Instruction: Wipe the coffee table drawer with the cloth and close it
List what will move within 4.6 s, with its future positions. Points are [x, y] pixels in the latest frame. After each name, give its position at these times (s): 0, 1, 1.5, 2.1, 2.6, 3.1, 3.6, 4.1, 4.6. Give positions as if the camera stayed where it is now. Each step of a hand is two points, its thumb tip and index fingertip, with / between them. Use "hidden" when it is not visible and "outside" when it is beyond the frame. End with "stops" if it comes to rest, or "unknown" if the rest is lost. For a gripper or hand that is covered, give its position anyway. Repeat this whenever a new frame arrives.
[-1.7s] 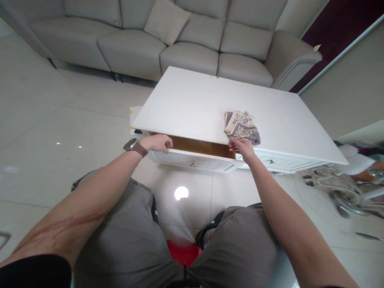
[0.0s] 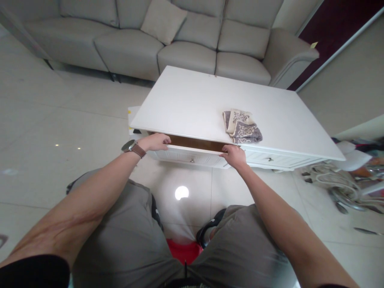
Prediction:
white coffee table drawer: [192, 158] [192, 155] [192, 153] [193, 152] [192, 151] [193, 150] stops
left hand: [168, 149]/[171, 145] [165, 148]/[165, 146] [164, 149]/[164, 141] [166, 149]/[165, 142] [166, 147]/[165, 140] [165, 150]/[164, 141] [169, 150]/[164, 139] [169, 149]/[165, 135] [170, 148]/[163, 132]

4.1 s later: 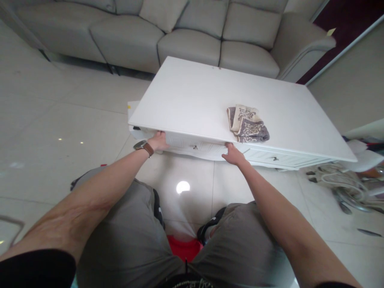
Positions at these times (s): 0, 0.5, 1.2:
left hand: [170, 148]/[165, 133] [171, 146]/[164, 130] [173, 153]/[175, 153]
right hand: [223, 155]/[224, 146] [220, 156]/[225, 143] [223, 155]/[223, 157]

